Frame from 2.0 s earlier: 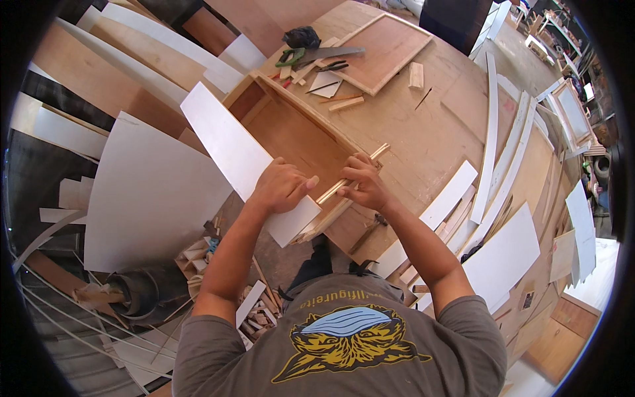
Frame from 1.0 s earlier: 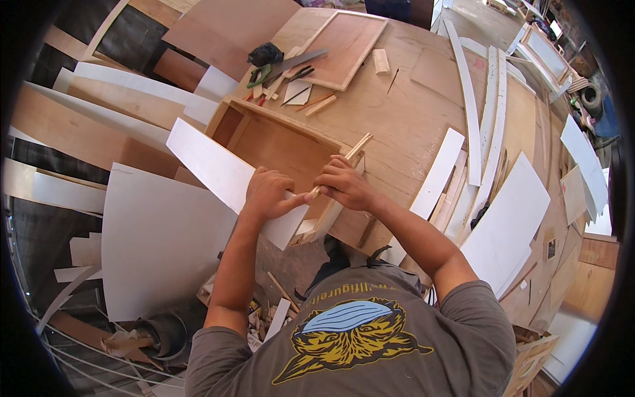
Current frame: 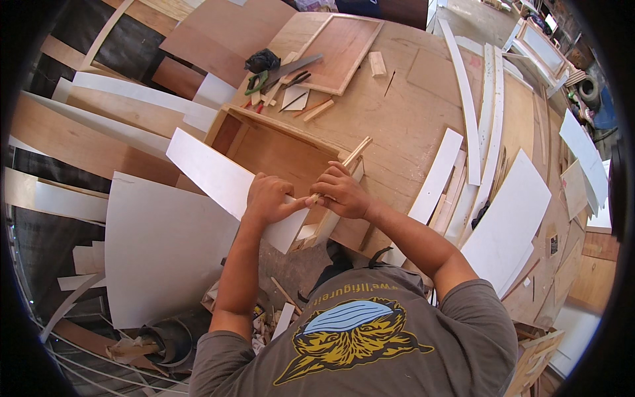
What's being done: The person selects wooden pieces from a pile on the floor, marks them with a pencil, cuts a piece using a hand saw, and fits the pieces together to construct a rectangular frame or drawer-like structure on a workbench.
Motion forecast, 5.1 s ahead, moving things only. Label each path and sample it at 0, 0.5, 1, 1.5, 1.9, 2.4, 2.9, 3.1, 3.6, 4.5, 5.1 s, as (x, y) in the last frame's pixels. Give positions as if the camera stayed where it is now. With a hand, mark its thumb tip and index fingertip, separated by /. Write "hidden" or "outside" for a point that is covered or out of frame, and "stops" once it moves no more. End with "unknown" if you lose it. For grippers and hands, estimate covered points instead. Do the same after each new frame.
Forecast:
left hand: (313, 203)/(288, 199) (311, 204)/(287, 200) (312, 209)/(286, 201) (312, 212)/(287, 200) (311, 215)/(290, 201) (311, 214)/(294, 196) (307, 209)/(302, 192) (308, 206)/(299, 199) (300, 192)/(294, 198) (304, 194)/(296, 198) (309, 203)/(295, 199)
right hand: (318, 202)/(316, 192) (318, 203)/(316, 193) (318, 203)/(315, 193) (318, 203)/(316, 189) (318, 202)/(317, 187) (319, 203)/(317, 188) (319, 203)/(319, 189) (320, 206)/(318, 191) (310, 221)/(309, 201) (307, 218)/(310, 200) (307, 225)/(308, 198)

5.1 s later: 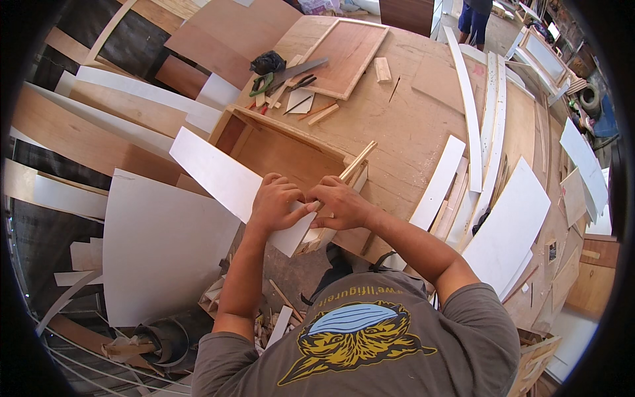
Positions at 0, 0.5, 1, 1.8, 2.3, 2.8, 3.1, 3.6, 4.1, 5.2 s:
thin wooden strip: (345, 174) (345, 174) (346, 174) (348, 178) (348, 178) (348, 190) (346, 199) (347, 192) (344, 175) (351, 165)
black pencil: (298, 104) (298, 104) (298, 104) (298, 104) (298, 104) (298, 104) (298, 104) (306, 115) (345, 68) (315, 205)
left hand: (315, 206)/(300, 202) (307, 197)/(300, 199) (314, 171)/(307, 185) (348, 181)/(344, 190) (346, 181)/(346, 188) (350, 189)/(348, 196) (351, 196)/(347, 202) (351, 193)/(348, 196) (345, 179)/(342, 183) (352, 167)/(349, 171)
right hand: (312, 228)/(313, 201) (309, 225)/(313, 204) (309, 223)/(316, 206) (313, 230)/(317, 212) (332, 201)/(331, 182) (323, 119)/(320, 111) (308, 117)/(307, 108) (315, 117)/(313, 113) (352, 88)/(354, 84) (307, 220)/(312, 217)

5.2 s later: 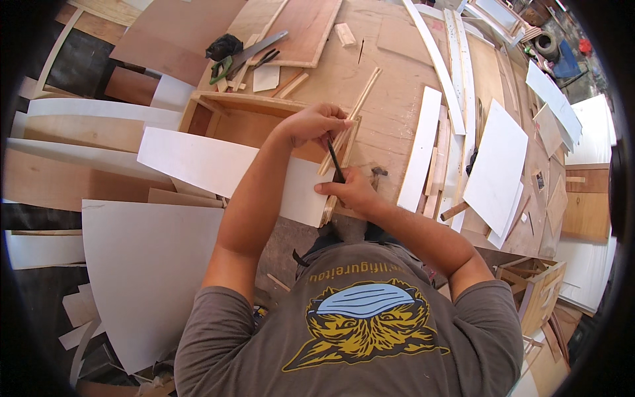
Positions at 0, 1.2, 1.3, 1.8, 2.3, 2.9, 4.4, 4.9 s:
thin wooden strip: (349, 121) (342, 131) stops
black pencil: (335, 162) (338, 166) (337, 166) (336, 169) (337, 167) (335, 169) (371, 122) (371, 120)
left hand: (353, 122)/(347, 128) (348, 128)/(334, 139) (347, 127)/(333, 138) (348, 129)/(335, 140) (349, 128)/(337, 139) (348, 131)/(335, 141) stops
right hand: (317, 188)/(321, 185) (317, 188)/(319, 190) (317, 189)/(318, 190) (315, 189)/(316, 187) (316, 188)/(319, 190) (315, 189)/(323, 192) (373, 127)/(372, 124) (373, 126)/(372, 122)

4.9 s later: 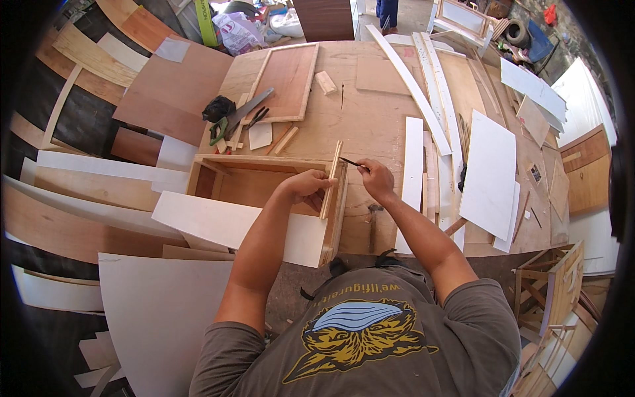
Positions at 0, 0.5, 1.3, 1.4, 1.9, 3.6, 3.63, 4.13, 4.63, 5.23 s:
thin wooden strip: (331, 180) (330, 180) (331, 179) (331, 179) (331, 179) (292, 125) (292, 125) (304, 147) (288, 147) (278, 158)
long white panel: (236, 225) (236, 225) (236, 225) (236, 225) (236, 225) (256, 176) (265, 168) (378, 116) (386, 117) (382, 110)
black pencil: (355, 164) (355, 166) (356, 162) (355, 163) (355, 163) (372, 188) (378, 187) (425, 168) (419, 167) (389, 187)
left hand: (335, 180)/(330, 189) (336, 179)/(330, 189) (336, 179)/(331, 189) (336, 179)/(331, 189) (335, 180)/(332, 188) (278, 127)/(304, 128) (275, 127)/(302, 128) (301, 148)/(311, 148) (289, 159)/(294, 160) (274, 170)/(280, 170)
right hand: (361, 167)/(360, 164) (362, 168)/(360, 164) (361, 167)/(360, 162) (360, 166)/(359, 161) (360, 167)/(358, 163) (347, 200)/(346, 201) (353, 198)/(351, 198) (403, 160)/(409, 165) (406, 160)/(408, 169) (389, 195)/(389, 190)

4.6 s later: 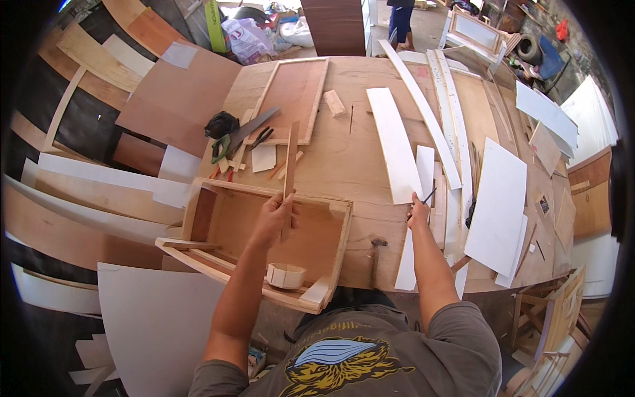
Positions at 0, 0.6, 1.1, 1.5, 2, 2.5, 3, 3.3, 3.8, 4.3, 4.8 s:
thin wooden strip: (290, 181) (278, 195) (186, 207) (148, 235) (161, 239) (171, 237) (180, 209) (190, 214) (199, 208) (204, 209) (210, 229)
long white panel: (396, 145) (383, 134) stops
black pencil: (427, 198) (393, 217) (377, 230) (363, 223) (390, 201) (252, 192) (205, 172) (231, 164) (233, 179) (241, 177) (241, 177)
wooden drawer frame: (263, 240) (263, 240) (253, 236) (245, 236) (249, 236) (238, 232) (242, 228) stops
hand saw with green handle: (242, 133) (242, 133) (242, 133) (242, 133) (242, 133) (242, 133) (242, 133) (242, 133) (242, 133) (249, 136) (192, 143)
left hand: (291, 195)/(296, 194) (274, 208)/(280, 207) (195, 231)/(198, 230) (158, 235)/(158, 233) (168, 245)/(173, 242) (172, 250)/(175, 248) (177, 223)/(178, 215) (186, 221)/(187, 214) (202, 211)/(206, 206) (203, 214)/(210, 213) (207, 232)/(213, 234)
right hand: (413, 190)/(415, 200) (393, 225)/(394, 220) (369, 233)/(374, 235) (360, 236)/(368, 240) (392, 211)/(397, 215) (273, 201)/(277, 203) (216, 162)/(220, 160) (238, 152)/(244, 152) (243, 168)/(249, 169) (227, 159)/(232, 154) (179, 164)/(178, 171)

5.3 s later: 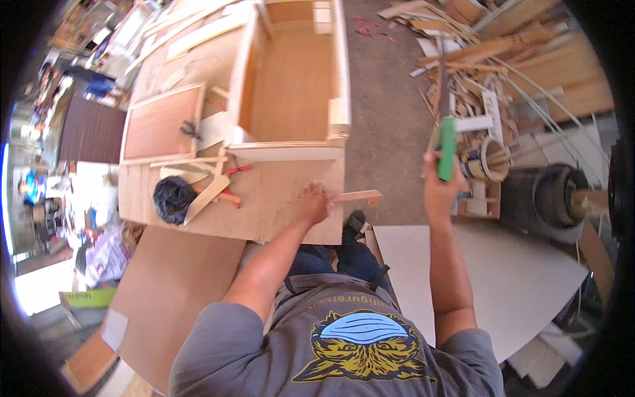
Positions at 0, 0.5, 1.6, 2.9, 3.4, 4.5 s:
hand saw with green handle: (444, 109) (381, 188) (378, 179) (376, 183) (386, 182) (346, 198)
left hand: (333, 204)/(336, 194) (321, 200)/(325, 190) (317, 169)/(301, 165) (317, 170)/(301, 167) stops
right hand: (427, 156)/(432, 156) (366, 199)/(371, 202) (365, 198)/(370, 197) (362, 200)/(367, 201) (368, 214)/(373, 221) (329, 250)/(336, 253)

